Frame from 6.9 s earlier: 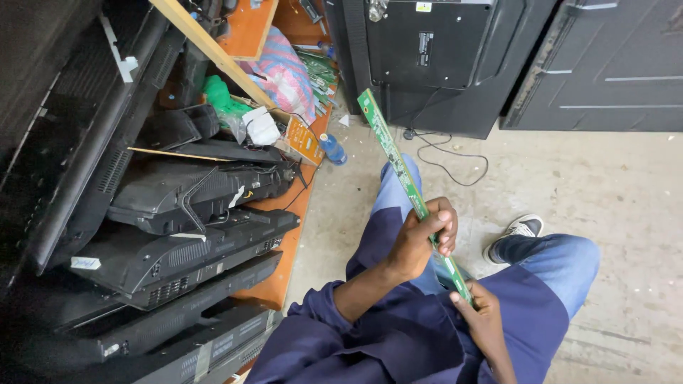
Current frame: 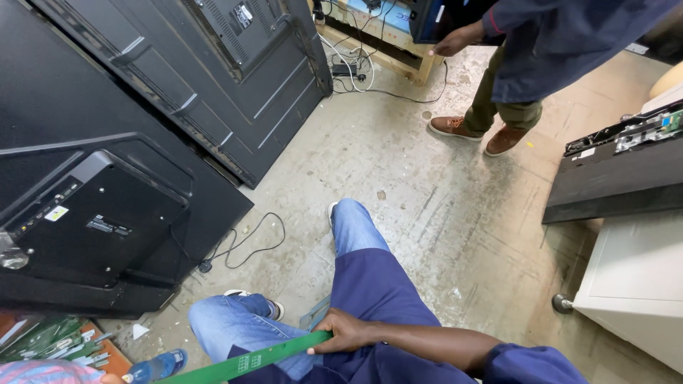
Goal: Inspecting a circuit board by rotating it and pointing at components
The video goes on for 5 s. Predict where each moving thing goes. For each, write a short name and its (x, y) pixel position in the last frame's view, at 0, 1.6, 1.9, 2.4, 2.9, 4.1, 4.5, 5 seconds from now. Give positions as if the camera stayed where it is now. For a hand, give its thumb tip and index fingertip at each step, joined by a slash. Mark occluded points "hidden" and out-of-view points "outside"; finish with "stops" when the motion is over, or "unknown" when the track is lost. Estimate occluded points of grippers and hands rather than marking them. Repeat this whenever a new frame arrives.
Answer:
long narrow green circuit board: (226, 370) (220, 358) (224, 340) (267, 292) (262, 288) (270, 257) (286, 241) (257, 237)
right hand: (309, 352)/(328, 346) (307, 343)/(330, 336) (311, 340)/(334, 334) (324, 325)/(334, 329) (319, 327)/(328, 332) (310, 336)/(310, 344) (317, 329)/(321, 332) (311, 329)/(310, 335)

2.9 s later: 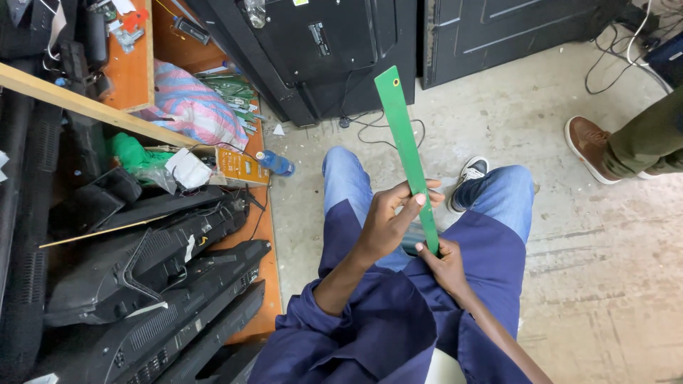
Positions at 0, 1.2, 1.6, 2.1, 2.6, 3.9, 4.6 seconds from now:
long narrow green circuit board: (416, 181) (446, 162) (463, 160) (443, 135) (443, 162) (676, 41) outside
left hand: (423, 197)/(438, 184) (451, 215)/(437, 224) (446, 233)/(444, 232) (444, 222)/(445, 212) (432, 183)/(448, 183) (423, 208)/(428, 206) (417, 208)/(422, 204)
right hand: (419, 246)/(422, 255) (417, 248)/(410, 253) (423, 248)/(423, 252) (418, 242)/(412, 245) (422, 235)/(416, 242) (488, 209)/(499, 157) (532, 247)/(523, 230)

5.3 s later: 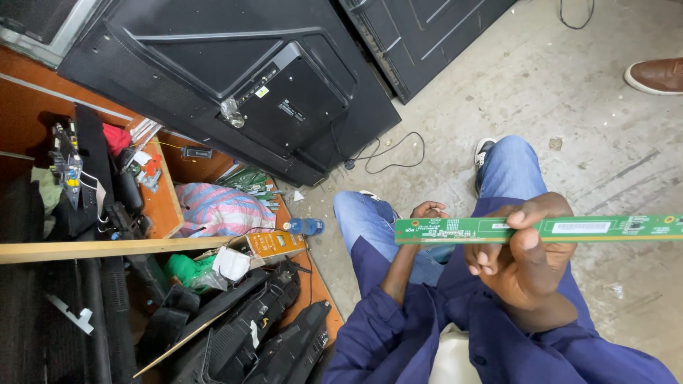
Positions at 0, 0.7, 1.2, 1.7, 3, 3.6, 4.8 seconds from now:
long narrow green circuit board: (670, 226) (673, 222) (665, 226) (664, 227) (668, 225) (665, 223) (440, 85)
right hand: (529, 236)/(517, 225) (532, 230)/(524, 220) (535, 234)/(526, 225) (537, 237)/(529, 227) (538, 237)/(530, 227) (533, 236)/(525, 226) (456, 238)/(430, 170)

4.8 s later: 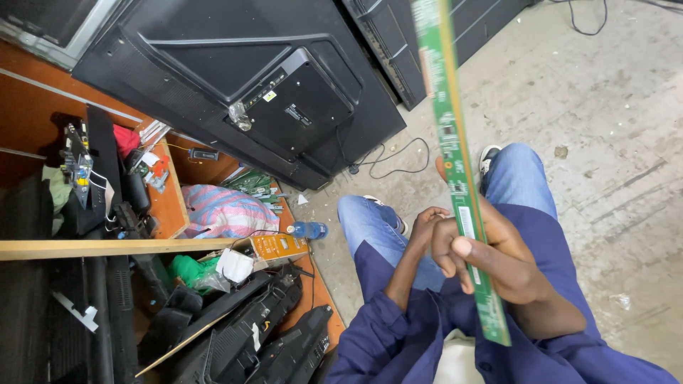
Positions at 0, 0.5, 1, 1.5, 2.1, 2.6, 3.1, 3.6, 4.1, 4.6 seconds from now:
long narrow green circuit board: (444, 91) (359, 179) (364, 188) (367, 184) (367, 184) (367, 183) (369, 181) (352, 177) stops
right hand: (458, 241)/(434, 174) (493, 247)/(421, 230) (498, 263)/(424, 247) (500, 260)/(423, 244) (499, 260)/(423, 245) (499, 259)/(422, 247) (500, 259)/(421, 243) (491, 254)/(411, 242) (490, 254)/(407, 234) (491, 253)/(406, 233)

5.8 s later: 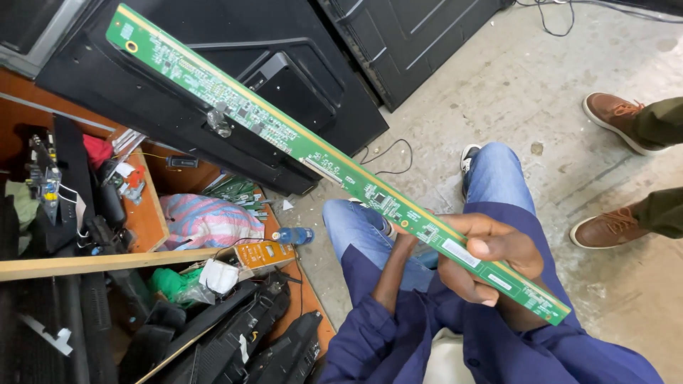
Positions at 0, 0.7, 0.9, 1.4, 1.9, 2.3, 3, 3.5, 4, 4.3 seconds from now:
long narrow green circuit board: (346, 175) (334, 151) (376, 221) (392, 241) (403, 242) (407, 241) (404, 242) (404, 238) (408, 228) (356, 180)
left hand: (412, 216)/(416, 207) (381, 208)/(388, 209) (349, 241)/(380, 209) (392, 237)/(411, 238) (403, 238)/(423, 242) (407, 237)/(425, 242) (405, 239)/(423, 245) (402, 235)/(420, 243) (397, 232)/(410, 218) (345, 185)/(351, 159)
right hand: (472, 244)/(397, 223) (436, 203)/(389, 214) (426, 233)/(391, 232) (527, 185)/(522, 178) (528, 185)/(530, 197) (530, 204)/(522, 203) (531, 199)/(526, 205) (525, 198)/(525, 184) (382, 275)/(379, 274) (365, 325)/(366, 328)

